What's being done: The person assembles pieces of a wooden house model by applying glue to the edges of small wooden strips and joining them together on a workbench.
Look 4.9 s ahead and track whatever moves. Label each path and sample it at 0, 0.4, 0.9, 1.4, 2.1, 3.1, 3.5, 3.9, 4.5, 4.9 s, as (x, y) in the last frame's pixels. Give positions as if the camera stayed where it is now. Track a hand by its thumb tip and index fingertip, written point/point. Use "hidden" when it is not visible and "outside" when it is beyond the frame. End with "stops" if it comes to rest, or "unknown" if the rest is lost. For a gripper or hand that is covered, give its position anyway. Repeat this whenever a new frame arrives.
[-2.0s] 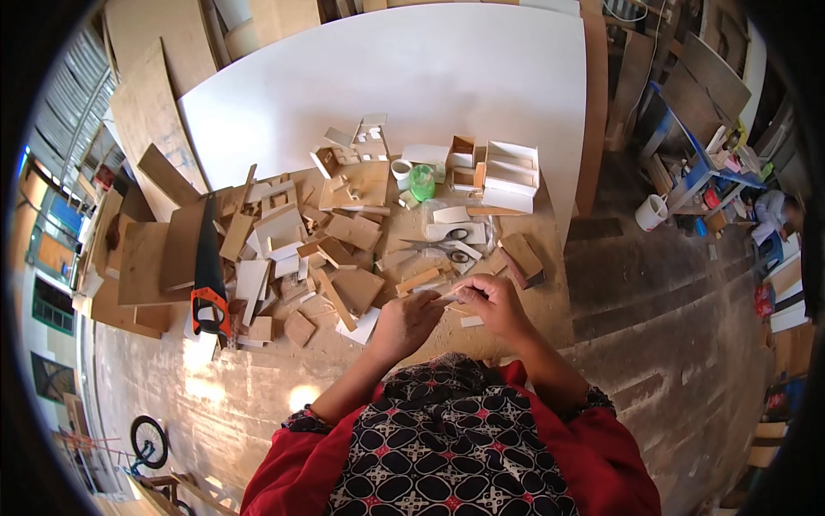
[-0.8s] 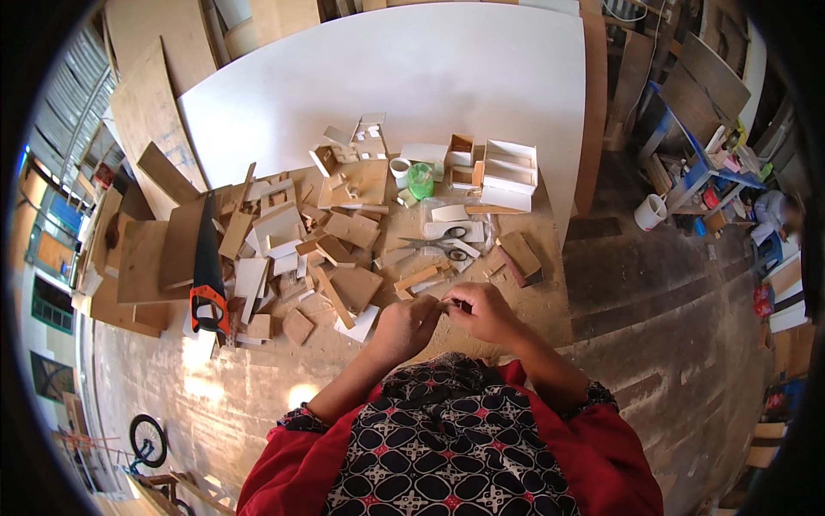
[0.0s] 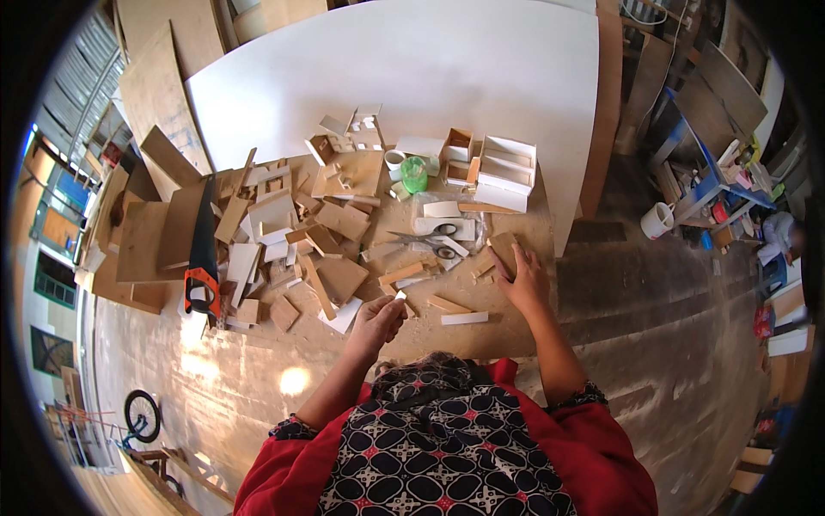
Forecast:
small wooden strip with a white face: (397, 301) (398, 315) (393, 315) (383, 326) (373, 324) (440, 294) (487, 286) (485, 283) (487, 276) (492, 278)
small wooden strip with a white face: (465, 319) (465, 319) (465, 319) (465, 319) (459, 290) stops
left hand: (398, 298)/(402, 317) (396, 304)/(405, 324) (392, 305)/(404, 325) (378, 314)/(389, 316) (364, 313)/(376, 312) (424, 303)/(429, 301) (398, 407)/(401, 401) (372, 377)/(373, 382) outside (247, 508)/(294, 498)
right hand: (500, 278)/(516, 245) (514, 257)/(522, 225) (510, 267)/(517, 232) (509, 261)/(516, 237) (457, 296)/(456, 281) (446, 303)/(448, 302) (488, 298)/(491, 295) (486, 295)/(489, 290) (486, 286)/(493, 281) (489, 290)/(494, 288)

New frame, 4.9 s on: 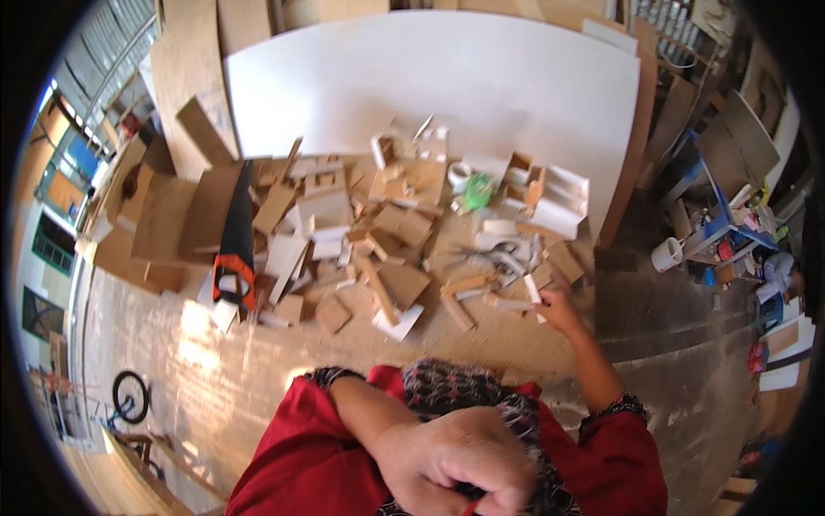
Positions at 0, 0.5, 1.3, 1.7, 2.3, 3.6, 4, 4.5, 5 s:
small wooden strip with a white face: (534, 297) (539, 303) (539, 302) (532, 304) (518, 307) (426, 370) (432, 380) (434, 296) (437, 308)
small wooden strip with a white face: (513, 304) (513, 304) (513, 304) (513, 304) (513, 304) (513, 304) (513, 304) (512, 302) (522, 285)
left hand: outside/(472, 512) outside (475, 434)/(469, 400) (518, 335)/(521, 319) (508, 299)/(504, 296) (428, 358)/(440, 373) (430, 379)/(430, 394) (437, 303)/(432, 299) (437, 300)/(442, 302)
right hand: (531, 308)/(535, 306) (528, 308)/(532, 306) (529, 311)/(533, 308) (520, 306)/(524, 299) (511, 311)/(511, 313) (435, 361)/(429, 352) (478, 345)/(481, 345) (517, 313)/(520, 300) (464, 292)/(463, 273)

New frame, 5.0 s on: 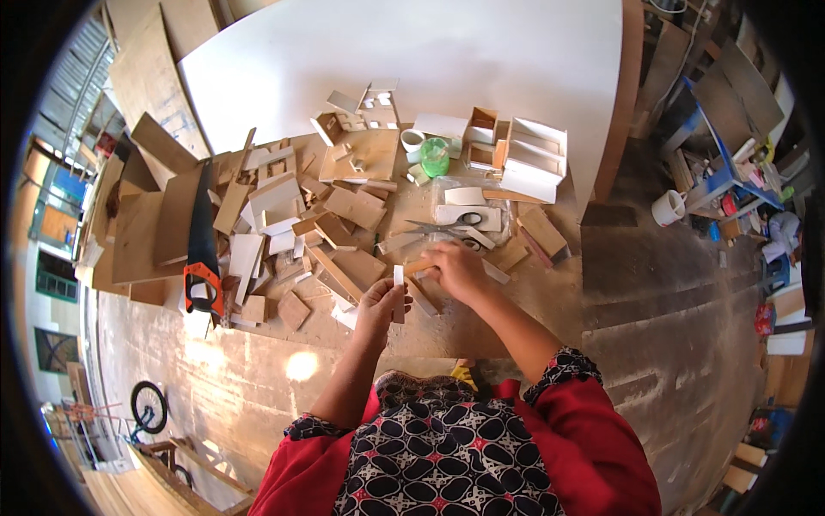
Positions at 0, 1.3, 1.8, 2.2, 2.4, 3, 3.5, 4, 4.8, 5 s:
small wooden strip with a white face: (398, 293) (413, 288) (386, 305) (406, 308) (416, 308) (424, 297) (452, 304) (438, 313) stops
small tan wooden strip: (420, 266) (440, 267) (427, 287) (434, 284) (457, 282) (478, 304) (474, 303) (469, 301) stops
left hand: (397, 284)/(404, 286) (410, 280)/(429, 278) (386, 301)/(401, 291) (401, 298)/(419, 288) (408, 295)/(431, 288) (419, 287)/(436, 286) (454, 304)/(457, 307) (433, 293)/(445, 298) (437, 299)/(440, 299) (440, 301)/(442, 298)
right hand: (430, 271)/(427, 251) (457, 278)/(459, 270) (440, 288)/(443, 285) (450, 292)/(449, 286) (469, 292)/(468, 286) (493, 312)/(491, 296) (470, 301)/(472, 289) (453, 279)/(452, 278) (481, 302)/(479, 287) (476, 303)/(473, 289)

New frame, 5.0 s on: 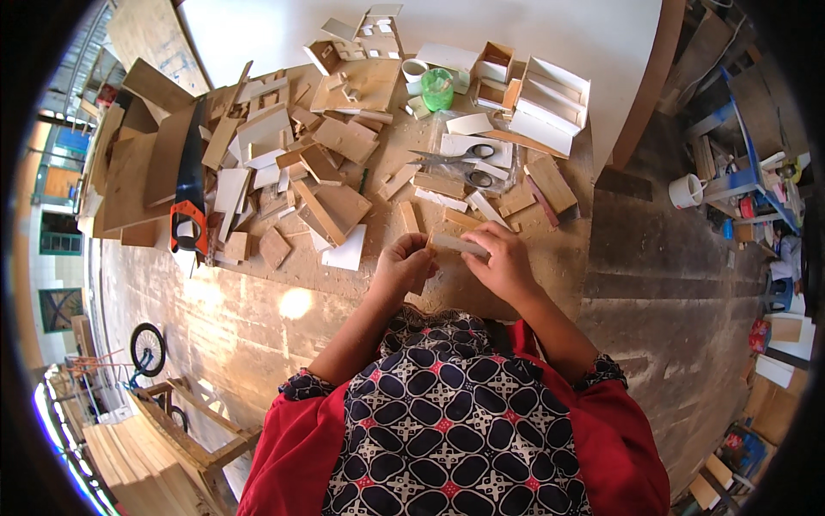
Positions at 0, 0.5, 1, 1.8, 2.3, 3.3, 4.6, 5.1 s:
small wooden strip with a white face: (423, 261) (422, 258) (422, 253) (422, 266) (417, 261) (422, 257) (415, 256) (405, 253)
small tan wooden strip: (459, 244) (449, 247) (445, 246) (445, 238) (444, 240) (447, 241) (422, 216) (406, 212)
left hand: (429, 247)/(433, 243) (422, 244)/(426, 238) (419, 243)/(425, 231) (418, 236)/(432, 235) (420, 237)/(427, 232) (425, 235)/(432, 239) (397, 229)/(400, 232) (384, 227)/(387, 229)
right hand: (469, 253)/(467, 238) (460, 259)/(463, 237) (464, 251)/(468, 245) (471, 249)/(465, 234) (467, 247)/(459, 241) (457, 243)/(454, 250) (451, 256)/(455, 255) (488, 229)/(497, 211)

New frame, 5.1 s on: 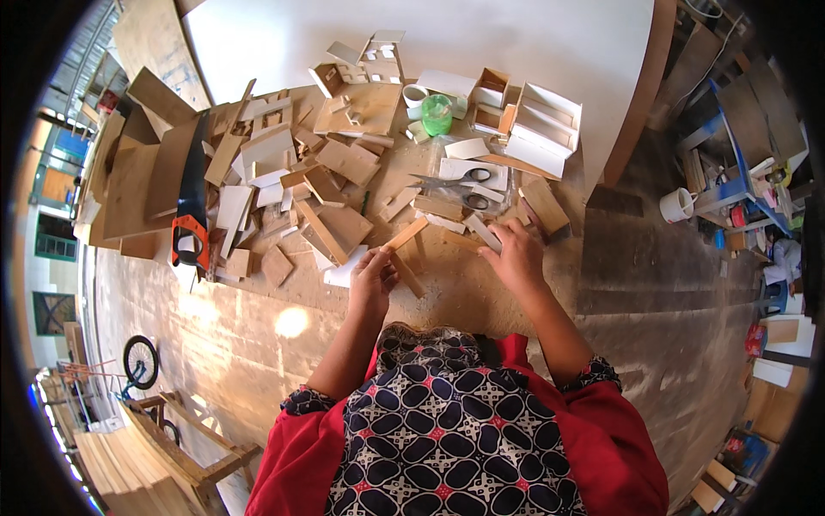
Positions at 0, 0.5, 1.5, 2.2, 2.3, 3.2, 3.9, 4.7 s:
small wooden strip with a white face: (405, 272) (414, 272) (419, 273) (423, 275) (424, 275) (424, 278) (426, 280) (405, 280)
small wooden strip with a white face: (482, 232) (479, 233) (480, 262) (452, 293) (451, 293) (454, 294) (464, 284) (478, 270)
small tan wooden strip: (406, 233) (419, 236) (428, 240) (438, 245) (439, 245) (439, 247) (445, 258) (416, 250)
left hand: (384, 248)/(387, 249) (398, 245)/(400, 248) (405, 246)/(409, 248) (414, 248)/(417, 250) (415, 249)/(418, 252) (415, 251)/(419, 254) (419, 261)/(423, 257) (397, 257)/(400, 254)
right hand: (484, 249)/(493, 231) (493, 245)/(492, 237) (497, 273)/(494, 254) (473, 289)/(465, 277) (474, 290)/(463, 279) (479, 289)/(469, 280) (469, 266)/(468, 246) (434, 245)/(441, 246)

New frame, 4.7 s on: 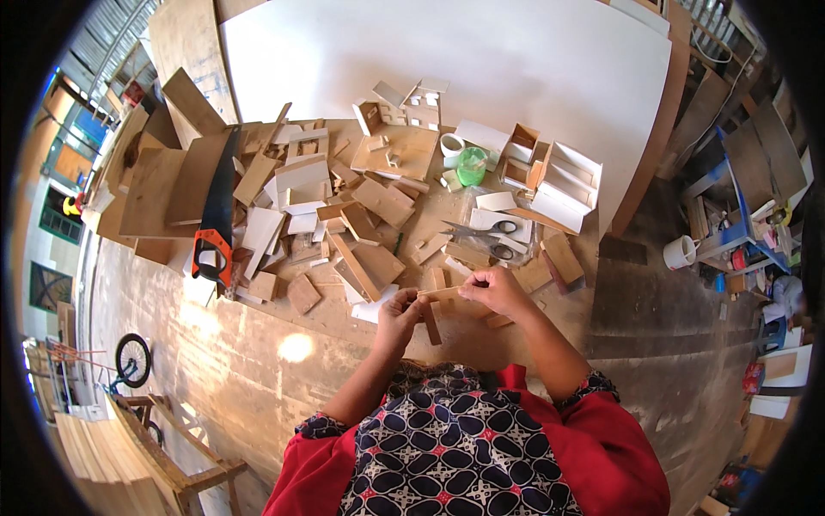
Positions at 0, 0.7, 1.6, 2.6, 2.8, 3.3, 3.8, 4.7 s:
small wooden strip with a white face: (429, 320) (416, 312) (417, 305) (426, 310) (420, 305) (404, 300) (418, 304) (420, 304)
small tan wooden strip: (443, 293) (452, 271) (452, 271) (452, 271) (452, 271) (452, 271) (453, 257) (458, 248)
thin glue applicator stick: hidden (481, 165) (491, 168) (469, 219) (493, 157) (474, 163) stops
left hand: (424, 298)/(426, 295) (411, 295)/(411, 294) (408, 286)/(416, 287) (420, 286)/(428, 285) (412, 283)/(424, 282) (395, 282)/(405, 281) (415, 284)/(421, 280) (415, 286)/(422, 279)
right hand: (460, 290)/(465, 290) (487, 189)/(500, 174) (514, 166)/(511, 164) (502, 216)/(498, 214) (514, 159)/(514, 154) (459, 261)/(454, 241) (457, 266)/(452, 247) (460, 248)/(460, 242)

